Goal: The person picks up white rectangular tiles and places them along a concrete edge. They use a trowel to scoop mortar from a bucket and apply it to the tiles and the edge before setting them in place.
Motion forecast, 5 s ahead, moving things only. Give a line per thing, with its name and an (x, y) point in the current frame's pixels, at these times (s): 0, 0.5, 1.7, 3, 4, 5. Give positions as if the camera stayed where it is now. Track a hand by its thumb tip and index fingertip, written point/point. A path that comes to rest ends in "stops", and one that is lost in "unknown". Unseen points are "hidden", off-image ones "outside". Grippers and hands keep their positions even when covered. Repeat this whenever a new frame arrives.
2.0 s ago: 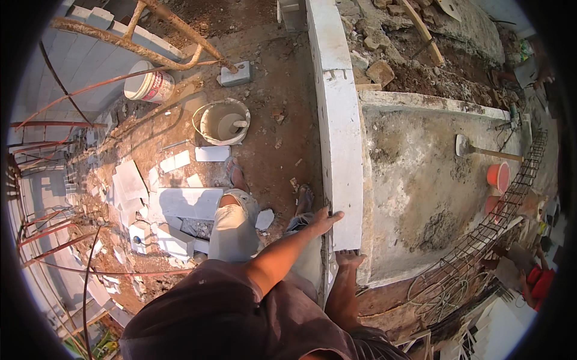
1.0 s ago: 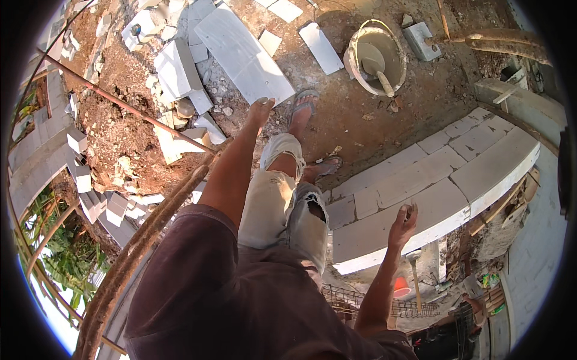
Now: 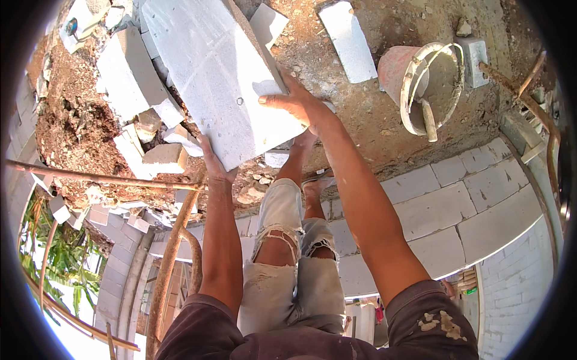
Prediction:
long white concrete block: (225, 76) hidden (249, 23) hidden hidden hidden
mortar trowel: (426, 115) (426, 115) (431, 70) hidden (442, 287) (397, 297)
left hand: (199, 133)/(216, 121) (208, 252)/(240, 228) unknown
right hand: (259, 103)/(278, 68) (370, 264)/(362, 210) (448, 103)/(448, 88) unknown

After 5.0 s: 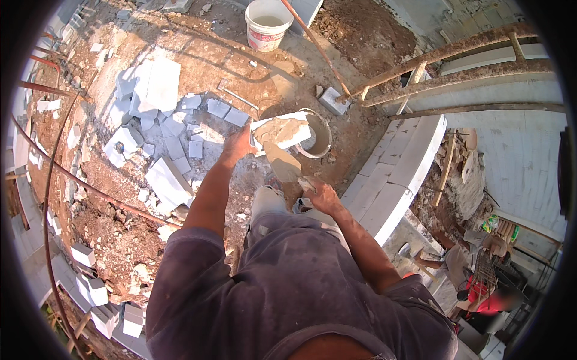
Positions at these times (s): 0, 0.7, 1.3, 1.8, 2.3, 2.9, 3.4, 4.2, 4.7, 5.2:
long white concrete block: (280, 131) (281, 131) (285, 138) (284, 137) (285, 116) (284, 115) (270, 131) (257, 164) (278, 233) (335, 289)
mortar trowel: (286, 166) (325, 136) (311, 118) (291, 100) (282, 122) (324, 161) (312, 135) stops
left hand: (256, 153)/(248, 119) (256, 151)/(248, 119) (266, 160)/(251, 127) (267, 159)/(251, 128) (262, 137)/(249, 105) (261, 134)/(248, 102) (235, 123)/(238, 125) (216, 163)/(215, 164) (237, 208)/(226, 202) (315, 271)/(309, 257)
right hand: (309, 190)/(308, 180) (338, 166)/(341, 154) (324, 140)/(328, 138) (309, 132)/(315, 118) (287, 155)/(297, 140) (321, 180)/(329, 169) (294, 143)/(291, 115) (308, 205)/(332, 159) (319, 301)/(368, 281) (343, 338)/(372, 333)

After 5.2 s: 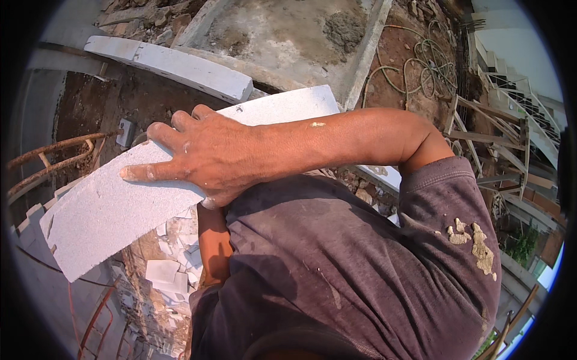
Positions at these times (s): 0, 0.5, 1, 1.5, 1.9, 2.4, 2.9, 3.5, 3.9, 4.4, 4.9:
long white concrete block: (171, 184) (254, 95) (343, 122) (319, 127) (303, 121) (294, 118) (297, 114) (292, 110) (303, 120) stops
left hand: (216, 161)/(215, 160) (263, 104)/(266, 99) (203, 215)/(209, 214) (213, 226)/(213, 227) (220, 236)/(216, 238) (228, 235)/(228, 234) (234, 229)/(233, 228) (240, 233)/(239, 234) (237, 209)/(241, 208) (226, 226)/(232, 222) (220, 238)/(225, 241)
right hand: (198, 201)/(137, 181) (329, 146)/(300, 70) (356, 137)/(343, 99) (333, 142)/(321, 113) (314, 137)/(303, 109) (308, 135)/(295, 106) (307, 133)/(295, 105) (307, 131)/(296, 101) (299, 131)/(294, 126) (233, 119)/(235, 113) (162, 134)/(164, 124)

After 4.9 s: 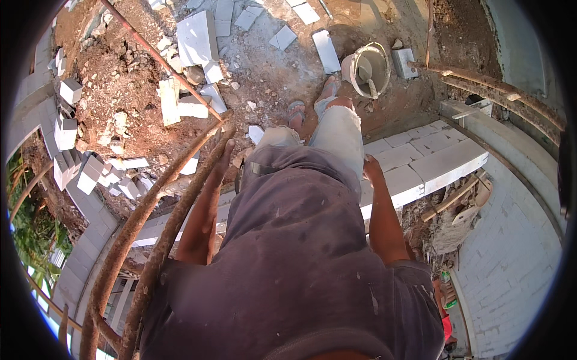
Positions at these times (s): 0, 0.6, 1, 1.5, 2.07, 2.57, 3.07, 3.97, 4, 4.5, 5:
metal-handled hatchet: (325, 8) (325, 8) (336, 9) outside (301, 113) (302, 202) (287, 213) (240, 247) (241, 242) (235, 240) (261, 227)
left hand: (231, 143)/(223, 132) (214, 163)/(217, 169) (215, 168)/(219, 178) (222, 165)/(225, 169) (254, 178)/(236, 181) (309, 219)/(299, 231) (309, 217)/(300, 228) (315, 214)/(305, 227) (314, 214)/(304, 227) (308, 213)/(299, 226) (309, 215)/(299, 227)
right hand: (359, 157)/(363, 154) (343, 24)/(346, 25) (336, 17)/(341, 14) (342, 8)/(343, 12) (311, 118)/(308, 113) (316, 198)/(312, 191) (297, 212)/(293, 207) (247, 235)/(240, 235) (246, 232)/(239, 232) (240, 234)/(234, 232) (271, 222)/(264, 220)

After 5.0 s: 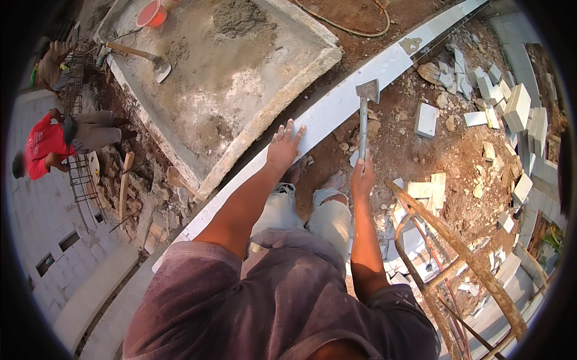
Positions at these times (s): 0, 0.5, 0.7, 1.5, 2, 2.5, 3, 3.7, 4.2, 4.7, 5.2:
metal-handled hatchet: (363, 121) (359, 150) (328, 151) (351, 115) (351, 109) (321, 127) (328, 154) (374, 161) (404, 166) (436, 143) (436, 143)
left hand: (298, 154)/(304, 128) (287, 148)/(279, 126) (287, 150)/(280, 133) (282, 151)/(277, 132) (280, 153)/(274, 135) (281, 150)/(272, 135) (281, 148)/(267, 130) (229, 146)/(219, 134) (282, 138)/(277, 113) (260, 181)/(272, 167) (264, 186)/(266, 163)
right hand: (358, 159)/(366, 148) (348, 185)/(352, 177) (335, 185)/(340, 182) (365, 158)/(366, 153) (357, 147)/(356, 148) (335, 170)/(337, 171) (351, 205)/(350, 209) (317, 260)/(317, 265) (392, 238)/(403, 237) (276, 265)/(273, 265) (287, 268)/(285, 268)

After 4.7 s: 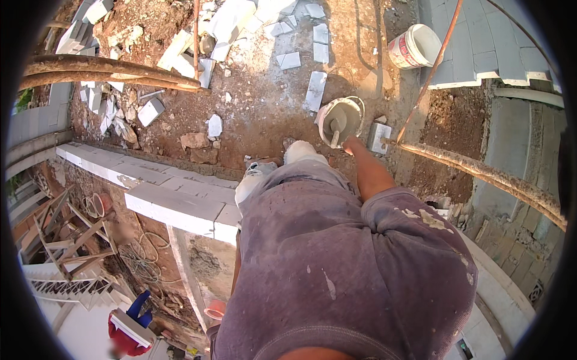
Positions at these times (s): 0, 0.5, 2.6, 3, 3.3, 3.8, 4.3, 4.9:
mortar bucket with handle: (341, 122) (341, 122) hidden hidden hidden hidden (116, 78) (105, 63)
left hand: (247, 227)/(236, 221) (226, 241)/(221, 240) unknown
right hand: (339, 144)/(344, 144) (348, 119)/(354, 117) (151, 154)/(154, 145) (135, 145)/(138, 138) (118, 126)/(123, 118) (121, 107)/(127, 98) (114, 86)/(121, 78) (101, 72)/(108, 66)

